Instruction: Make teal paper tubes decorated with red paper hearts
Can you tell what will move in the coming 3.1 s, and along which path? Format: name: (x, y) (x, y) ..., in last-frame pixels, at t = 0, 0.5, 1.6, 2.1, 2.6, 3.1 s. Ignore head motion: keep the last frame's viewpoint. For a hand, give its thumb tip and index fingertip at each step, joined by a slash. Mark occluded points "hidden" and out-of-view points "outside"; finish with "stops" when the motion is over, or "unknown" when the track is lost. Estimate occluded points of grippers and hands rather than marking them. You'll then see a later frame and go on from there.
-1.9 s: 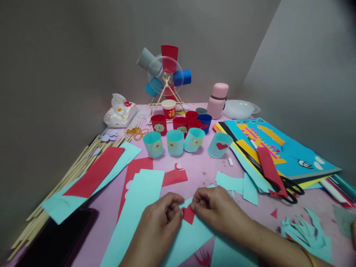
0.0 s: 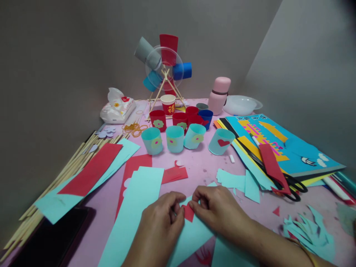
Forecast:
short teal paper strip: (191, 230) (191, 230) (191, 230) (191, 230) (191, 230) (184, 236)
left hand: (180, 207)/(187, 201) (178, 204)/(183, 198) (182, 234)/(191, 211) (183, 233)/(191, 218) (173, 232)/(180, 220) (165, 237)/(161, 212)
right hand: (194, 204)/(193, 208) (195, 196)/(197, 200) (213, 230)/(191, 218) (214, 222)/(190, 204) (214, 223)/(189, 201) (224, 213)/(208, 196)

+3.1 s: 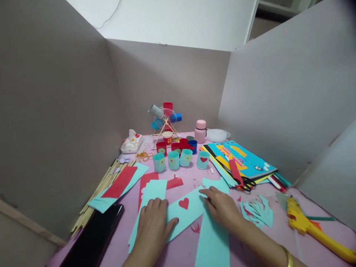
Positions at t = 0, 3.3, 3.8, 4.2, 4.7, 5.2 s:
short teal paper strip: (184, 211) (214, 218) (216, 214) (216, 216) (217, 209) (207, 209)
red paper heart: (184, 203) (204, 227) (207, 219) (207, 220) (208, 208) hidden
right hand: (207, 199)/(198, 193) (215, 217)/(208, 206) (216, 216)/(210, 204) (216, 219)/(210, 205) (215, 210)/(209, 208) (215, 209)/(209, 202)

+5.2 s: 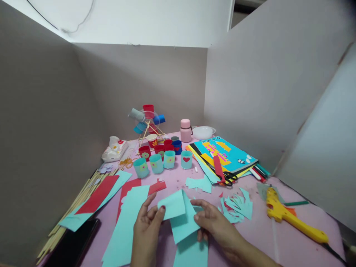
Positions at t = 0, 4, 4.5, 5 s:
short teal paper strip: (181, 215) (182, 194) stops
left hand: (165, 205)/(156, 193) (176, 205)/(178, 206) (182, 215)/(185, 213) (180, 215)/(185, 211)

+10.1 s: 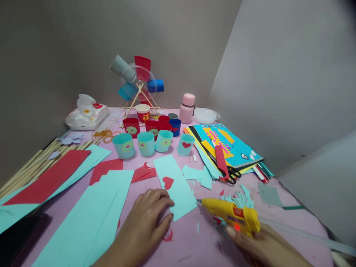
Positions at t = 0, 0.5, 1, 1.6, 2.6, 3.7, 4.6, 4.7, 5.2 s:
short teal paper strip: (175, 186) (175, 186) (175, 186) (175, 186) (175, 186) (175, 184) (172, 187) (172, 188) (168, 212)
red paper heart: (168, 182) (168, 182) (168, 182) (168, 182) (168, 182) (168, 182) (163, 185) (162, 186) (153, 199)
yellow hot glue gun: (235, 215) (212, 231) (221, 220) (231, 210) (231, 205) (278, 214) (288, 229) stops
left hand: (169, 212)/(176, 209) (169, 214)/(176, 209) (169, 215)/(176, 209) (169, 213)/(175, 209) (170, 213)/(175, 208) (170, 216)/(172, 205) (163, 218)/(168, 206) (160, 216)/(166, 203) (158, 224)/(171, 218)
right hand: (222, 227)/(216, 230) (201, 249)/(190, 224) unknown

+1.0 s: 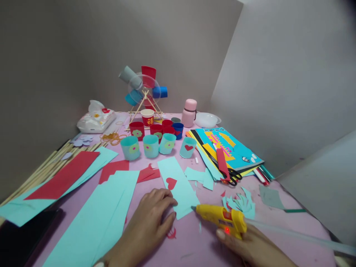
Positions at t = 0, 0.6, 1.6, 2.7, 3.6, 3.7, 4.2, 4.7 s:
short teal paper strip: (179, 186) (179, 186) (178, 186) (179, 184) (176, 187) (175, 188) (172, 209) (163, 221)
red paper heart: (171, 183) (171, 183) (171, 183) (171, 183) (167, 184) (166, 185) (159, 195) (145, 198)
yellow hot glue gun: (222, 216) (231, 207) (232, 202) (280, 215) (285, 225) stops
left hand: (173, 213)/(180, 208) (173, 212)/(178, 208) (174, 211)/(178, 207) (174, 214)/(176, 204) (168, 215)/(172, 204) (165, 213)/(170, 201) (164, 218)/(175, 215) (143, 231)/(160, 221)

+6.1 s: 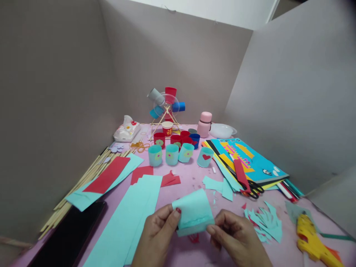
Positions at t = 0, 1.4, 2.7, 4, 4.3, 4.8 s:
left hand: (187, 211)/(190, 220) (185, 207)/(195, 215) (187, 208)/(195, 214) (189, 211)/(195, 214) (187, 208)/(197, 212) (197, 224)/(196, 207)
right hand: (206, 227)/(214, 238) (206, 224)/(218, 237) (206, 225)/(218, 236) (206, 219)/(216, 233) (207, 218)/(217, 232) (208, 217)/(219, 231)

